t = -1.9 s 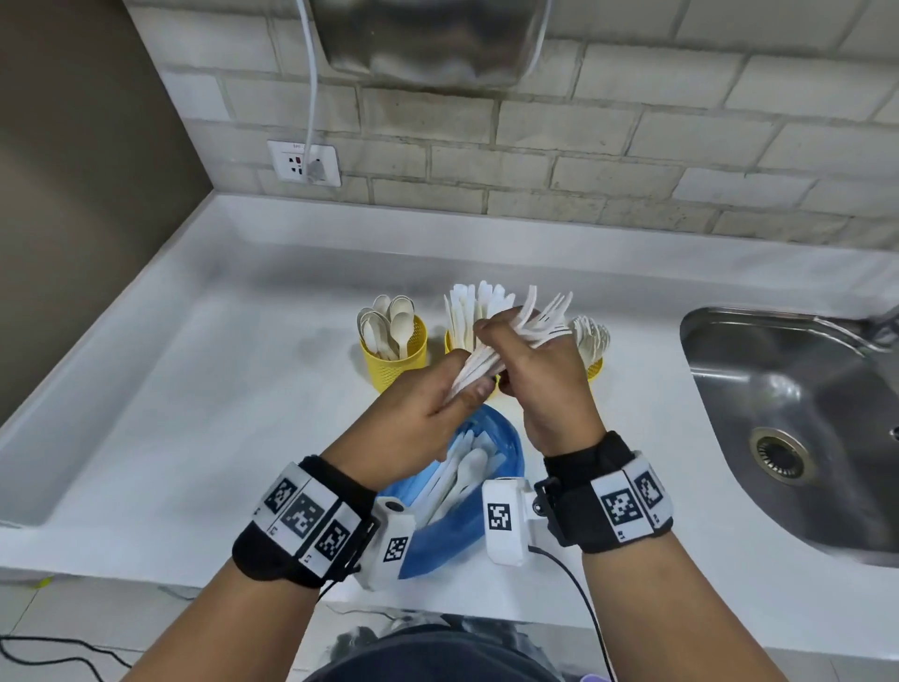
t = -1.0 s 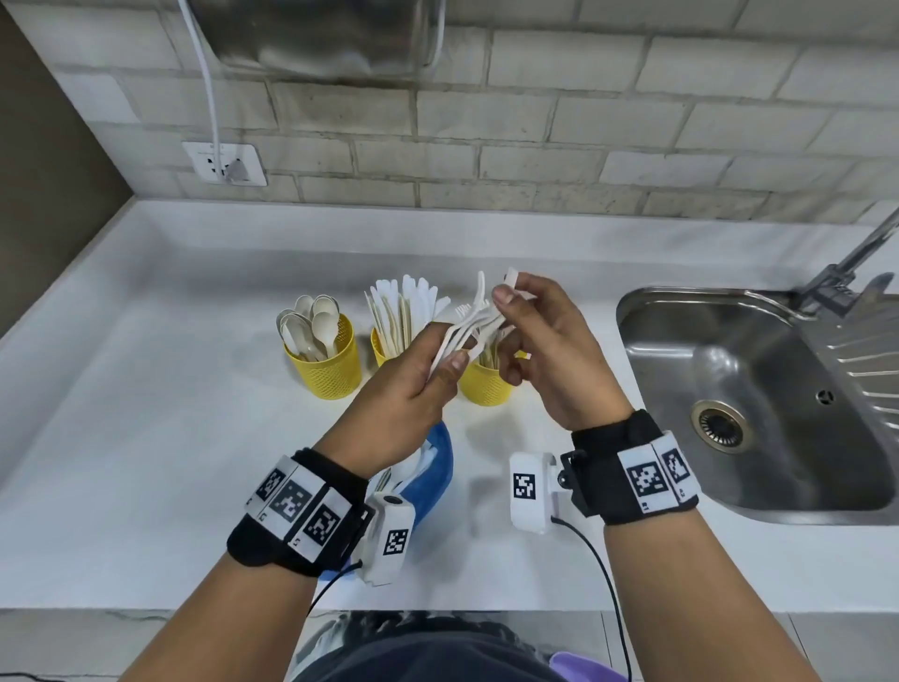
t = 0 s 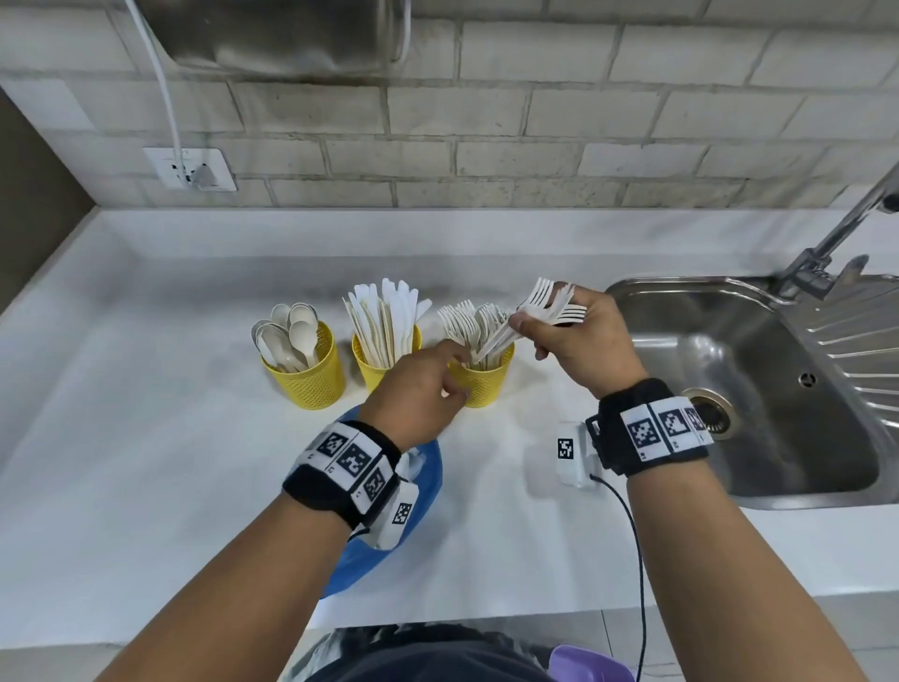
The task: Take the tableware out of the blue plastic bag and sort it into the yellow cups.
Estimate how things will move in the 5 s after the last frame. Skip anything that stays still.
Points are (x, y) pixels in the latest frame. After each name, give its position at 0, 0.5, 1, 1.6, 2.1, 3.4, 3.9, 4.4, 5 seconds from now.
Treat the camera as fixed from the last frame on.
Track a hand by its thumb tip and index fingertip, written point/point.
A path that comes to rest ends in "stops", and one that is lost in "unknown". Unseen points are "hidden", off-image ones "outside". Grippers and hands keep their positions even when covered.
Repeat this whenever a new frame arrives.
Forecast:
blue plastic bag: (391, 506) (391, 506) (391, 506) (391, 506) (373, 504) (369, 489) (396, 474) (396, 485) (407, 478)
bunch of white plastic forks: (534, 315) (493, 335) hidden hidden hidden hidden hidden hidden hidden
bunch of white and cream plastic knives: hidden hidden hidden hidden hidden (400, 465) (387, 460) (373, 470) (366, 449)
pair of white plastic spoons: hidden hidden hidden hidden hidden hidden hidden (377, 463) (375, 436)
left hand: (465, 387)/(469, 360) (461, 370)/(469, 355) (400, 358)/(403, 348) (399, 366)/(404, 358) (373, 479)/(359, 466) (374, 500)/(367, 487) (397, 490)/(398, 470) (391, 483)/(389, 466) (381, 475)/(375, 463)
right hand: (515, 315)/(527, 320) (469, 354)/(491, 338) (461, 351)/(466, 307) (457, 365)/(490, 295) (430, 427)/(418, 419) (422, 507)/(408, 495) (414, 462)/(441, 416) (436, 451)/(440, 444) (471, 412)/(472, 430)

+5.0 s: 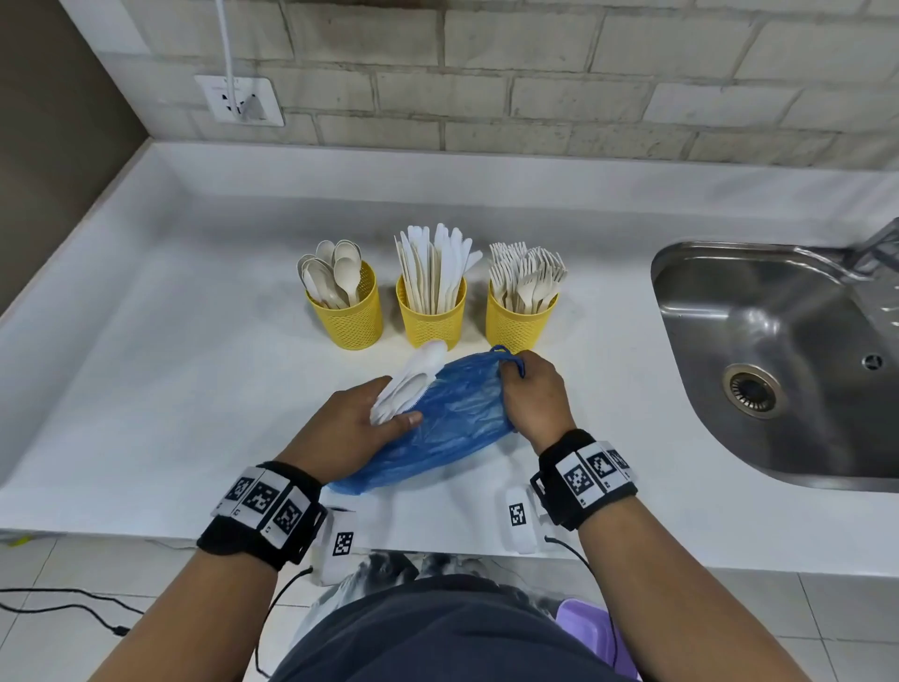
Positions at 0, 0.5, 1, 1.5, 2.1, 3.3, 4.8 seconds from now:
blue plastic bag: (442, 419) (422, 427) (411, 425) (406, 418) stops
bunch of white and cream plastic knives: (405, 387) (408, 369) (333, 328) (356, 304) (411, 284) (367, 257) (360, 251)
pair of white plastic spoons: (414, 375) (419, 357) (318, 296) (331, 263) (400, 256) (337, 263) (328, 258)
left hand: (418, 413)/(412, 402) (428, 396)/(426, 374) (358, 313)/(359, 328) (378, 278)/(381, 300) (435, 310)/(435, 289) (385, 291)/(398, 279) (359, 277)/(382, 276)
right hand: (509, 362)/(510, 379) (427, 419)/(439, 374) (449, 412)/(460, 426) (410, 381)/(411, 329) (388, 360)/(374, 354) (361, 334)/(338, 311) (434, 196)/(426, 199)

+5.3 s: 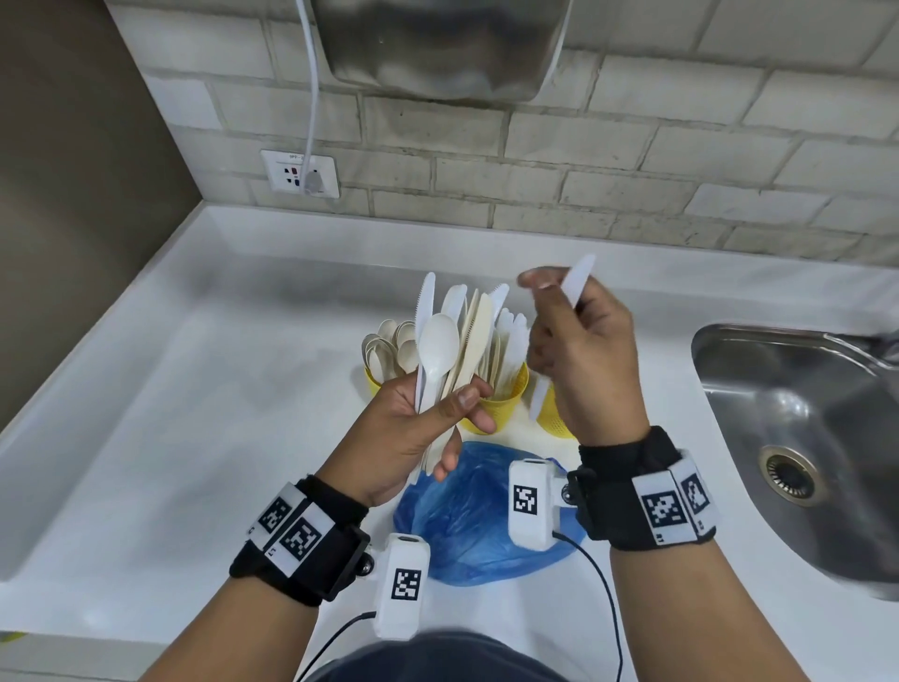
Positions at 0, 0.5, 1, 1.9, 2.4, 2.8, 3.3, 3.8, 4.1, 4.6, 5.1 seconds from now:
bunch of white and cream plastic knives: (464, 359) (465, 360) (471, 357) (472, 362) (464, 362) (471, 360) (479, 356) (483, 346) (497, 337) (524, 328) (653, 309)
left hand: (467, 387)/(484, 392) (464, 391)/(481, 397) (463, 387)/(483, 394) (472, 388)/(488, 393) (472, 379)/(485, 381) (483, 391)/(490, 382) (481, 395)/(494, 387) (465, 382)/(482, 370) (463, 377)/(480, 371) (462, 375)/(477, 375) (471, 385)/(497, 377)
right hand: (541, 280)/(531, 283) (532, 289)/(531, 299) (564, 283)/(569, 289) (619, 269)/(619, 266) (618, 253)/(616, 321) (535, 285)/(555, 328) (518, 295)/(511, 308) (563, 272)/(557, 297) (518, 297)/(502, 311) (525, 296)/(494, 318) (661, 275)/(625, 295)

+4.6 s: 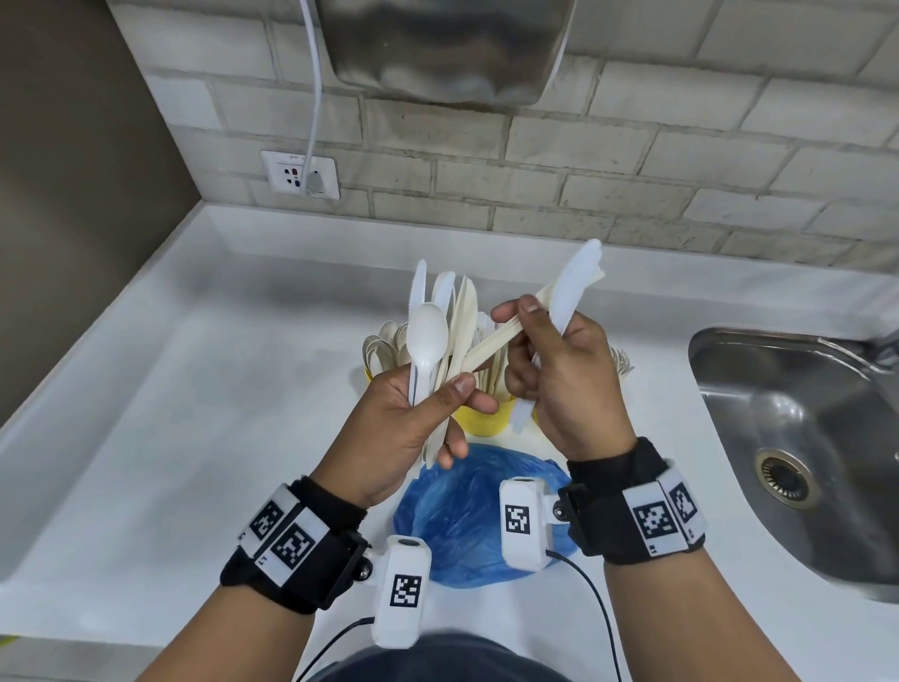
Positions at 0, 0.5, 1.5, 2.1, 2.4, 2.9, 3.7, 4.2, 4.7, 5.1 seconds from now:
bunch of white and cream plastic knives: (527, 330) (655, 312) (564, 307) (606, 301) (559, 310) (629, 322) (543, 295) (592, 282) (596, 297) (685, 288)
pair of white plastic spoons: (426, 354) (436, 364) (447, 363) (425, 347) (431, 346) (443, 354) (459, 362) stops
left hand: (465, 378)/(480, 377) (475, 387)/(500, 379) (475, 392)/(505, 384) (455, 372)/(468, 373) (461, 369)/(477, 375) (465, 376)/(485, 382) (470, 377)/(492, 374) (476, 377)/(500, 378) (470, 371)/(502, 385) (468, 369)/(492, 387)
right hand: (527, 299)/(497, 321) (662, 279)/(627, 299) (508, 311)/(502, 305) (563, 283)/(566, 292) (517, 299)/(502, 321) (641, 280)/(616, 304) (494, 305)/(495, 332) (551, 277)/(561, 304) (570, 280)/(556, 303) (668, 256)/(650, 274)

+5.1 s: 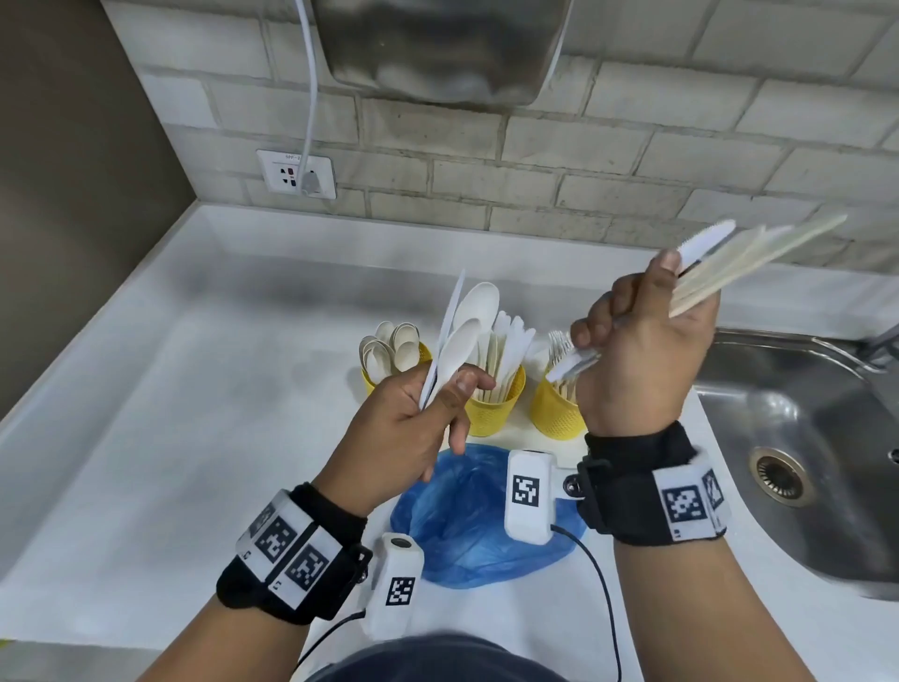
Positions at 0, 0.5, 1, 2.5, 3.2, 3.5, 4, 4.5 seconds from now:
bunch of white and cream plastic knives: (681, 288) (513, 295) (532, 299) (485, 319) (595, 315) (583, 326) (501, 349) (497, 349)
pair of white plastic spoons: (457, 356) (445, 362) (456, 365) (409, 367) (393, 348) (404, 345) (410, 344) (419, 345)
left hand: (465, 370)/(489, 387) (454, 371)/(450, 388) (449, 378)/(448, 363) (426, 348)/(448, 359) (405, 342)/(420, 383) (417, 342)/(426, 381) (424, 342)/(431, 385) (430, 347)/(448, 388)
right hand: (664, 256)/(647, 275) (470, 307)/(479, 325) (482, 310)/(486, 324) (429, 313)/(444, 341) (570, 298)/(548, 320) (560, 310)/(557, 346) (478, 337)/(505, 379) (480, 355)/(497, 377)

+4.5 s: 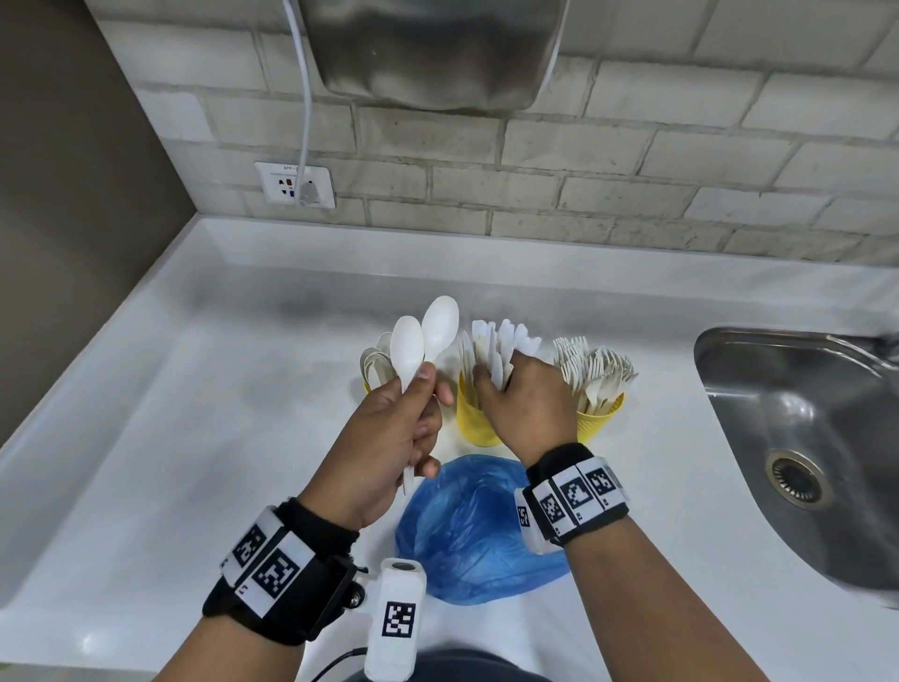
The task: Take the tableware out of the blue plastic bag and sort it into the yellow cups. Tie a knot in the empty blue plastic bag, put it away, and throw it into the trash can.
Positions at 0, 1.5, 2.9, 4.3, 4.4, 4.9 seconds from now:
blue plastic bag: (482, 530) (482, 530) (482, 530) (482, 530) (482, 530) (490, 592)
pair of white plastic spoons: (419, 360) (448, 372) (406, 361) hidden hidden hidden
left hand: (430, 362)/(449, 403) (470, 398)/(470, 425) (409, 346)/(415, 319) (425, 430)/(355, 338) (414, 428)/(338, 366) (444, 522)/(429, 503)
right hand: (483, 365)/(501, 388) (447, 340)/(450, 365) (433, 405)/(420, 396) (482, 415)/(479, 409) (489, 419)/(487, 423) (476, 494)/(485, 510)

